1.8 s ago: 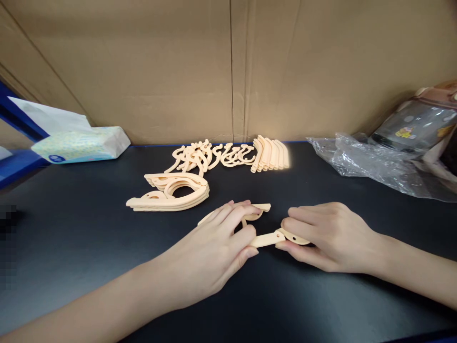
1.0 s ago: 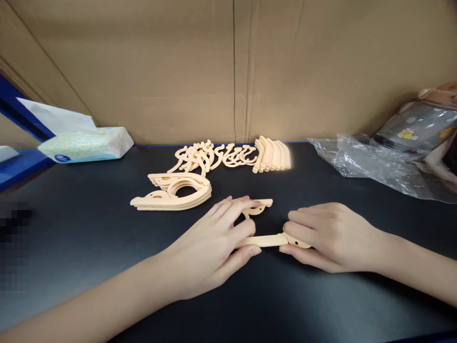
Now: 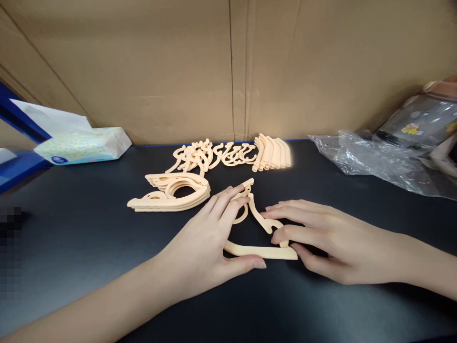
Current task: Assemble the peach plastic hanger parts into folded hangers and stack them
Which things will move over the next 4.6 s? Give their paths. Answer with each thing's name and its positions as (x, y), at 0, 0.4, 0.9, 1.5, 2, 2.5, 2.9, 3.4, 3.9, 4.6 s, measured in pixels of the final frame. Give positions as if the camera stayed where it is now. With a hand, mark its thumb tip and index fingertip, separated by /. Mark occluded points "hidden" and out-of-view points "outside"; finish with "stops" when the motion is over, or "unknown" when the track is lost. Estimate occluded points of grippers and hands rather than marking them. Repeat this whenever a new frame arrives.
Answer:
left hand: (263, 264)/(254, 201) (259, 248)/(255, 199) (239, 221)/(254, 201) (239, 220)/(253, 205) (236, 234)/(259, 210) (238, 236)/(264, 215) (241, 238)/(264, 214) (235, 233)/(265, 215) (228, 230)/(262, 214) (224, 229)/(264, 217)
right hand: (297, 243)/(280, 252) (289, 256)/(285, 250) (294, 266)/(292, 269) (302, 266)/(283, 269) (306, 268)/(284, 278) (304, 267)/(281, 277) (310, 262)/(271, 276) (302, 248)/(270, 269) (299, 236)/(271, 242) (297, 238)/(272, 244)

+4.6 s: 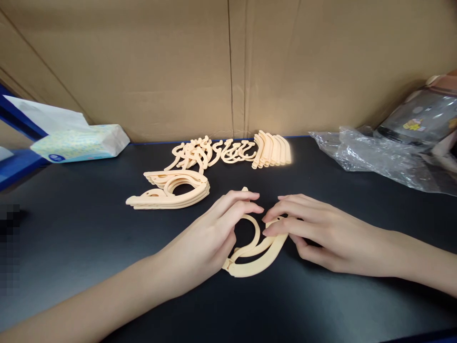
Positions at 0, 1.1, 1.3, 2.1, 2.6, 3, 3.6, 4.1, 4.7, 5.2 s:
peach folding hanger: (251, 244) (263, 255) (270, 263) (263, 229) (260, 222) (262, 224) (263, 228) (265, 235) (169, 179) (168, 185)
left hand: (224, 226)/(264, 213) (233, 235)/(267, 216) (234, 243)/(270, 220) (258, 258)/(261, 210) (249, 241)/(258, 210) (251, 247)/(262, 205) (256, 252)/(264, 206) (253, 250)/(277, 213) (173, 182)/(183, 155) (156, 188)/(185, 166)
right hand: (296, 235)/(272, 241) (288, 221)/(270, 220) (287, 223)/(268, 223) (279, 263)/(261, 195) (283, 215)/(281, 214) (286, 211)/(294, 222) (287, 224)/(286, 227) (287, 222)/(285, 231) (285, 204)/(280, 212) (286, 207)/(279, 215)

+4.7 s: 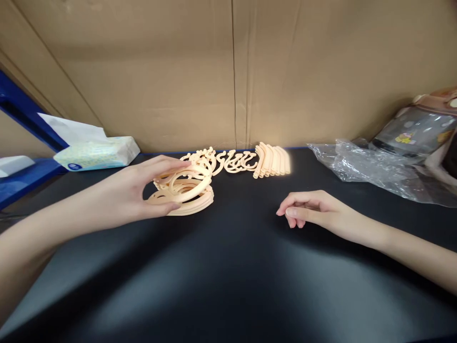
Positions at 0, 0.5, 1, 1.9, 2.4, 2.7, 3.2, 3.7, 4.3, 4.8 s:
peach folding hanger: (180, 188) (178, 193) (180, 193) (178, 194) (178, 194) (178, 194) (176, 194) (172, 193) stops
left hand: (183, 190)/(191, 166) (166, 196)/(192, 176) (174, 203)/(194, 175) (169, 208)/(181, 170) (166, 205)/(177, 169) (164, 205)/(176, 169) (163, 203)/(175, 168) (243, 257)/(267, 222) (262, 225)/(264, 202) (257, 225)/(261, 204)
right hand: (282, 212)/(279, 219) (283, 215)/(278, 222) (284, 216)/(280, 225) (284, 216)/(279, 225) (284, 216)/(279, 224) (286, 218)/(280, 226) (286, 218)/(281, 226) (284, 213)/(278, 222) (293, 141)/(290, 140) (281, 153)/(284, 148)

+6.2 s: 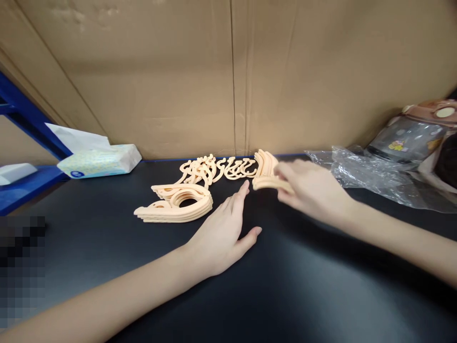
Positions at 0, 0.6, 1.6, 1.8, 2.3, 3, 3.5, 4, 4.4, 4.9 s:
pair of long peach hanger arms: (275, 183) (266, 223) (258, 221) (257, 221) (260, 220) (257, 219) (258, 217) (257, 227) (258, 241) (257, 242)
peach hanger hook: hidden hidden hidden hidden hidden hidden (230, 167) (240, 168) (238, 206) (240, 216)
left hand: (257, 227)/(249, 183) (257, 225)/(252, 225) (251, 227)/(253, 224) (249, 227)/(251, 224) (250, 226)/(252, 216) (226, 159)/(220, 163) (229, 171)/(225, 165) (241, 156)/(233, 171) (230, 205)/(235, 202) (230, 210)/(235, 207)
right hand: (285, 183)/(280, 178) (267, 225)/(264, 224) (261, 224)/(268, 230) (262, 226)/(266, 231) (264, 223)/(259, 221) (262, 222)/(257, 223) (261, 220)/(260, 220) (262, 230)/(260, 231) (266, 245)/(267, 246) (266, 249)/(270, 253)

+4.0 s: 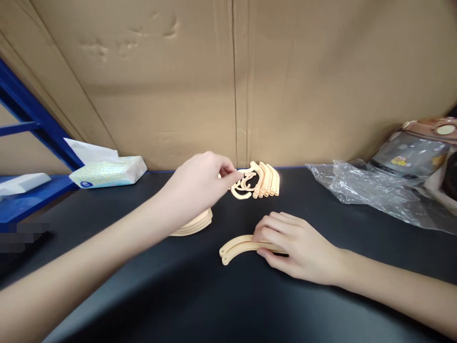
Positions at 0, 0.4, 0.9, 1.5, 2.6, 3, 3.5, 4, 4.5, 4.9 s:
pair of long peach hanger arms: (256, 244) (256, 260) (255, 261) (255, 261) (255, 260) (255, 261) (254, 260) (255, 259) (260, 260) (260, 260)
peach hanger hook: (239, 185) (237, 222) (239, 232) (236, 231) (234, 227) stops
small peach hanger clips: hidden hidden hidden hidden hidden (196, 182) (197, 181) (213, 161) (254, 215) (251, 214)
left hand: (240, 173)/(232, 186) (229, 220)/(234, 218) (229, 225)/(234, 222) (226, 211)/(229, 211) (205, 173)/(198, 176) (207, 179)/(198, 180) (204, 179)/(198, 181) (220, 158)/(209, 162) (249, 198)/(240, 209) (248, 202)/(242, 208)
right hand: (260, 248)/(258, 249) (263, 265)/(265, 266) (264, 269)/(268, 273) (262, 269)/(267, 271) (262, 267)/(267, 270) (261, 268)/(266, 269) (261, 267)/(265, 267) (259, 269)/(262, 264) (263, 224)/(263, 209) (261, 220)/(258, 222)

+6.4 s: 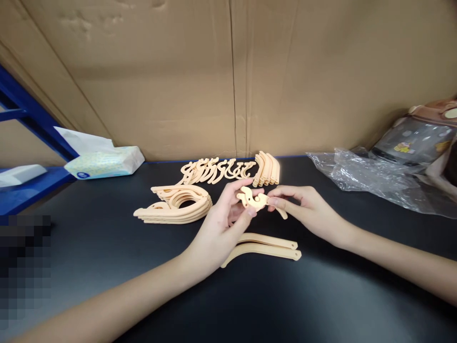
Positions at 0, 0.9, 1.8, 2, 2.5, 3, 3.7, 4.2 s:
small peach hanger clips: (255, 200) (271, 207) stops
left hand: (257, 208)/(256, 184) (184, 221)/(190, 179) (186, 217)/(191, 180) (186, 217)/(191, 180) (186, 216)/(193, 180) (185, 217)/(191, 180) (186, 217)/(193, 180) (177, 218)/(188, 177)
right hand: (268, 198)/(266, 208) (285, 203)/(279, 205) stops

